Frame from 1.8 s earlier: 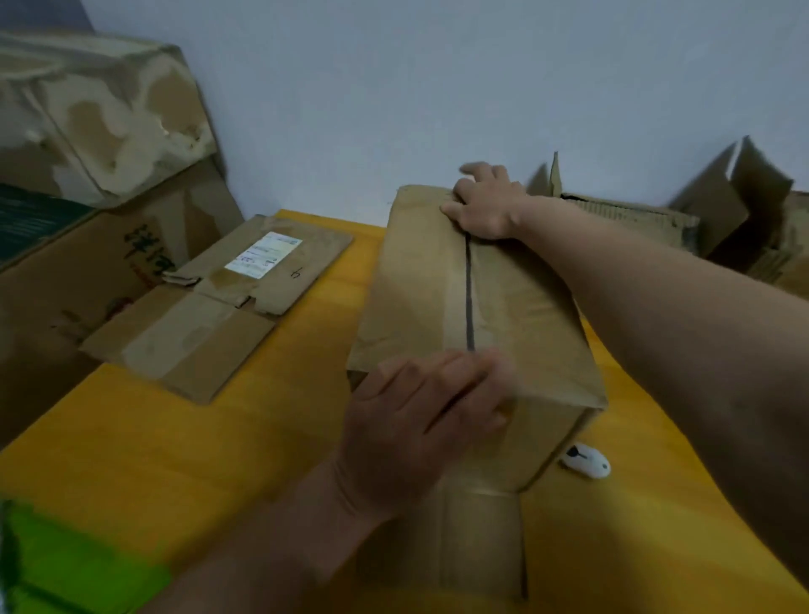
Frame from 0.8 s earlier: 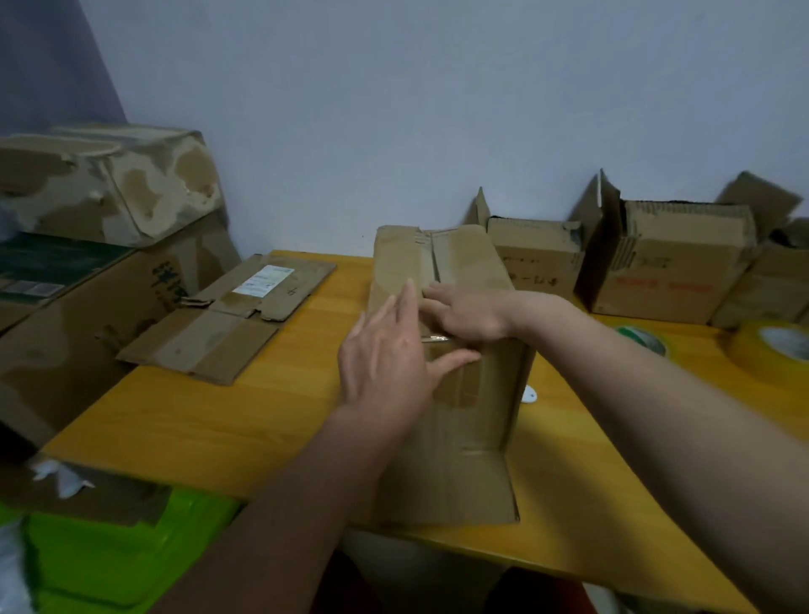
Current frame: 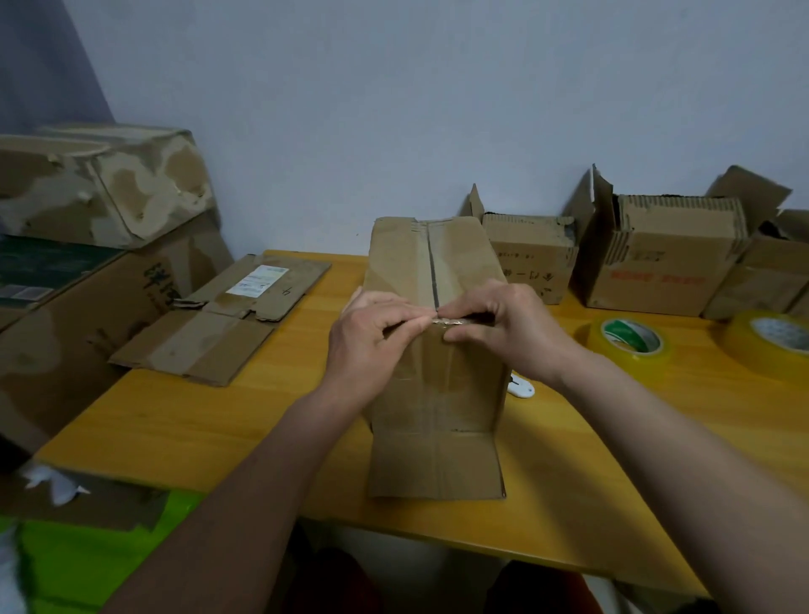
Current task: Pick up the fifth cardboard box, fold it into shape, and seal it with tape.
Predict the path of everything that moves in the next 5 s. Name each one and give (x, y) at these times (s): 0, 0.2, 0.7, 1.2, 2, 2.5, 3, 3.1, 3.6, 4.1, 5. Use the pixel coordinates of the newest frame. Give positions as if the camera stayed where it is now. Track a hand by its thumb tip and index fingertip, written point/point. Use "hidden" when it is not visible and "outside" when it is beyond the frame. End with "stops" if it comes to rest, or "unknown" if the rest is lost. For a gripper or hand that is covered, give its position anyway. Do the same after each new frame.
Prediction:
brown cardboard box with shipping labels: (435, 342) (437, 339) (421, 325) stops
yellowish tape roll with green core: (628, 347) (628, 347) (628, 347) (637, 346) (604, 366) (572, 365) (561, 387) (559, 389) (563, 419) (555, 434) (592, 367)
left hand: (429, 315)/(436, 302) (387, 297)/(412, 300) (539, 428)/(559, 413) (541, 455)/(547, 439) (570, 339)/(550, 338) (570, 412)/(540, 356) (558, 431)/(537, 380) (558, 434)/(537, 384) (590, 476)/(546, 411) (555, 404)/(544, 362) (498, 332)/(501, 332)
right hand: (443, 334)/(435, 313) (463, 298)/(449, 304) (548, 325)/(536, 326) (626, 374)/(642, 343) (603, 426)/(593, 402) (611, 356)/(607, 320) (565, 367)/(576, 358) (568, 366)/(576, 365) (560, 383)/(557, 387) (547, 381)/(542, 383) (553, 381)/(582, 351)

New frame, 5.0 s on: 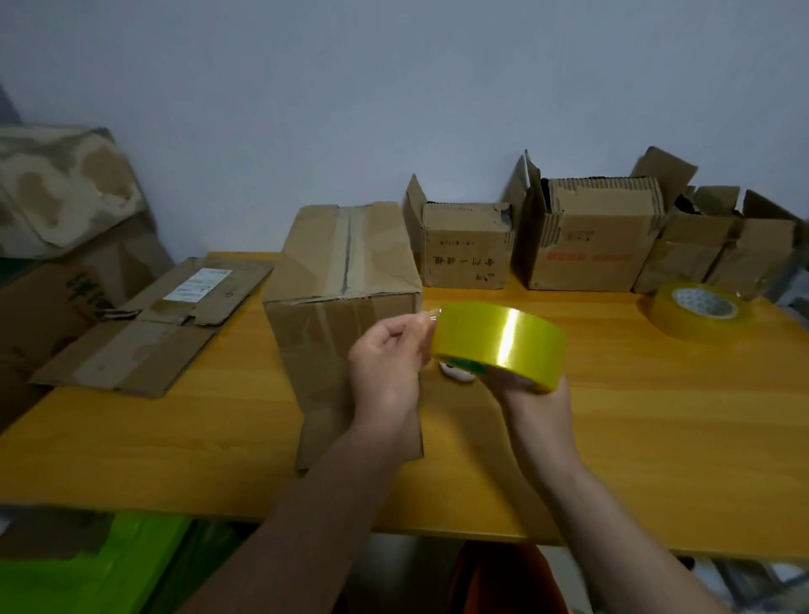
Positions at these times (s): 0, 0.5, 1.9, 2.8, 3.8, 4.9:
brown cardboard box with shipping labels: (348, 314) (348, 314) (348, 314) (301, 289) (307, 290) (318, 280)
yellowish tape roll with green core: (497, 344) (481, 344) (470, 307) (354, 351) (252, 383) (264, 363)
small white box cutter: (456, 372) (456, 372) (456, 372) hidden (395, 330) (251, 270)
left hand: (419, 317)/(422, 318) (320, 328)/(317, 330) (269, 312)/(263, 323) (272, 271)/(262, 266) (233, 313)/(243, 295) (277, 356)/(237, 322)
right hand: (476, 362)/(506, 331) (494, 345)/(511, 296) (502, 304)/(480, 247) (341, 354)/(353, 284) (395, 335)/(395, 335) (259, 271)/(263, 282)

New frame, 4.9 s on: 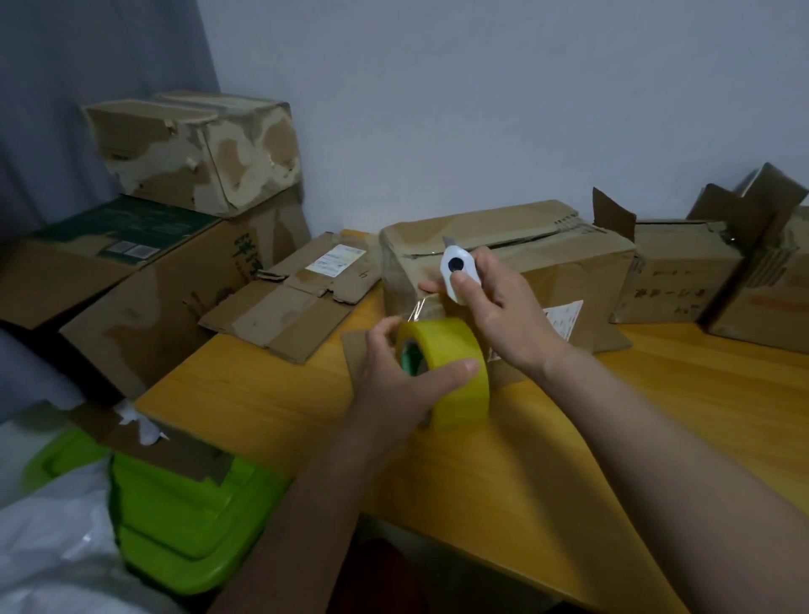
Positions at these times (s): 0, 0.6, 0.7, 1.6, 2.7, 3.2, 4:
brown cardboard box with shipping labels: (506, 285) (506, 285) (506, 285) (506, 285) (503, 295) (505, 302) (505, 302)
yellowish tape roll with green core: (444, 371) (444, 403) (446, 408) (452, 413) (418, 427) (530, 475) (568, 472)
small white box cutter: (459, 271) (457, 270) (456, 272) (449, 329) (539, 416) stops
left hand: (474, 372)/(410, 317) (484, 401)/(438, 348) (484, 399)/(440, 353) (431, 339)/(432, 339) (411, 364)/(407, 369) (522, 401)/(513, 390) (553, 403)/(562, 388)
right hand: (452, 270)/(458, 284) (451, 271)/(451, 282) (451, 272)/(451, 279) (486, 339)/(471, 326) (432, 289)/(418, 255) (517, 376)/(528, 399) (564, 383)/(563, 406)

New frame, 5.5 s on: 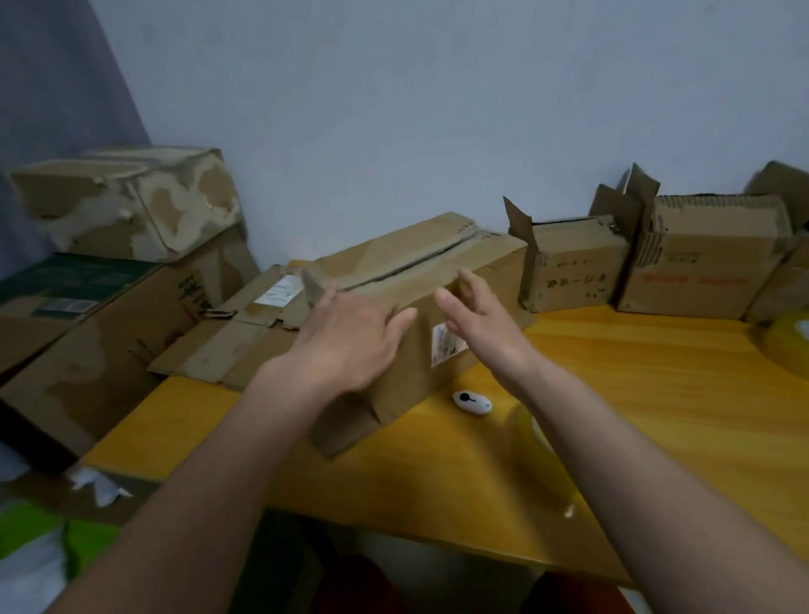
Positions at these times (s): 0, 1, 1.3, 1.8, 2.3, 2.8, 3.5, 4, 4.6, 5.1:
brown cardboard box with shipping labels: (411, 317) (384, 333) (385, 333) (380, 333) (390, 329) (391, 329) (385, 323) (387, 320) (385, 320) (434, 312)
small white box cutter: (471, 403) (471, 403) (471, 403) (471, 403) (471, 403) (471, 403) (471, 403) (471, 403) (511, 366) (527, 368)
left hand: (414, 307)/(403, 318) (315, 302)/(360, 296) (318, 307)/(362, 309) (294, 306)/(341, 318) (310, 314)/(344, 316) (361, 385)/(339, 310) (326, 283)/(337, 312) (386, 338)/(336, 299) (479, 313)/(444, 295) (383, 338)/(397, 300)
right hand: (433, 287)/(456, 263) (457, 268)/(415, 271) (412, 323)/(411, 292) (375, 332)/(381, 272) (342, 357)/(348, 283) (303, 342)/(349, 292) (443, 252)/(420, 279) (440, 324)/(441, 272) (502, 377)/(513, 349) (573, 382)/(574, 335)

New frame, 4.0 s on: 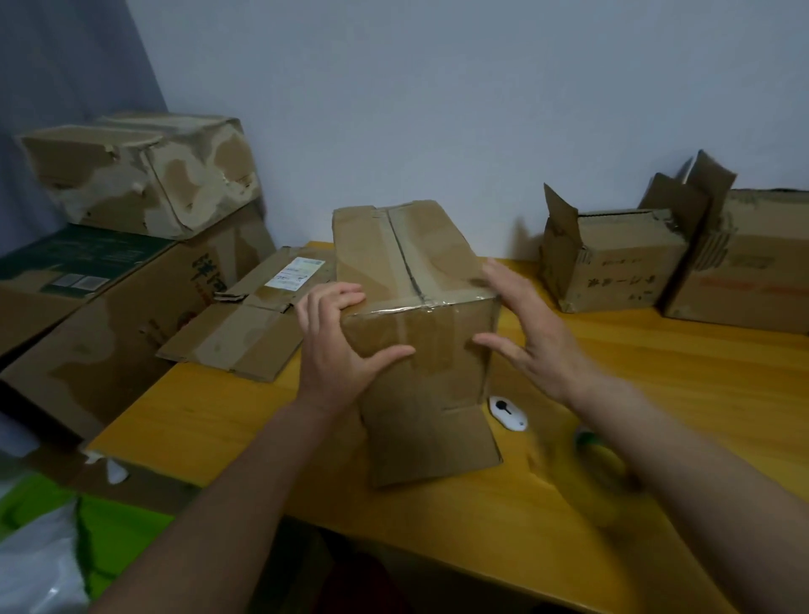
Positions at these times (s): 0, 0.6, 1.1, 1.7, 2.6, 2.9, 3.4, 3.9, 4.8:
brown cardboard box with shipping labels: (415, 319) (412, 317) (466, 312) (442, 314) (439, 327) (466, 334) (463, 337) (478, 303) (465, 348)
small white box cutter: (508, 414) (549, 376) (564, 377) (572, 395) (650, 399) stops
left hand: (414, 342)/(360, 293) (521, 318)/(481, 295) (410, 341)/(428, 299) (341, 333)/(376, 287) (428, 278)/(432, 298) (438, 324)/(441, 302) (446, 430)/(397, 385) (407, 402)/(376, 358) (459, 360)/(445, 327)
right hand: (477, 329)/(480, 269) (537, 388)/(550, 357) (618, 398)/(622, 345) (582, 391)/(567, 387) (540, 348)/(513, 376) (560, 370)/(566, 342) (508, 412)/(522, 393) (513, 409)/(535, 355) (519, 357)/(509, 318)

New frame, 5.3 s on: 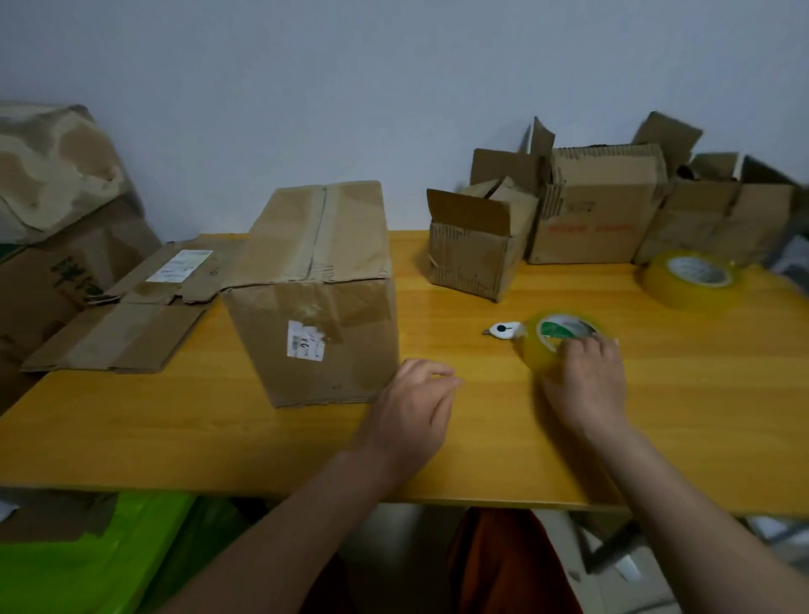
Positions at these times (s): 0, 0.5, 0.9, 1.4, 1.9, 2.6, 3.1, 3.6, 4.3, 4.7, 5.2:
brown cardboard box with shipping labels: (319, 291) (319, 291) (319, 291) (319, 291) (319, 291) (319, 291) (319, 291) (319, 291) (323, 291) (312, 289) (287, 280)
yellowish tape roll with green core: (565, 344) (521, 364) (516, 364) (530, 338) (511, 321) (455, 306) (461, 301) (470, 293) (436, 329) (418, 334) (373, 352)
left hand: (447, 392)/(459, 377) (462, 371)/(471, 336) (480, 377)/(477, 372) (450, 331)/(453, 335) (346, 334)/(351, 333) (274, 353)/(258, 325) (225, 321)/(230, 330) (167, 281)/(183, 302) (228, 292)/(234, 321) (208, 290)/(222, 273) (286, 261)/(279, 246)
right hand: (545, 370)/(565, 340) (525, 412)/(524, 386) (518, 409)/(517, 381) (533, 346)/(570, 290) (530, 332)/(542, 281) (497, 317)/(498, 263) (505, 310)/(498, 242) (517, 289)/(489, 219) (470, 319)/(443, 268) (449, 318)/(419, 258) (396, 330)/(371, 279)

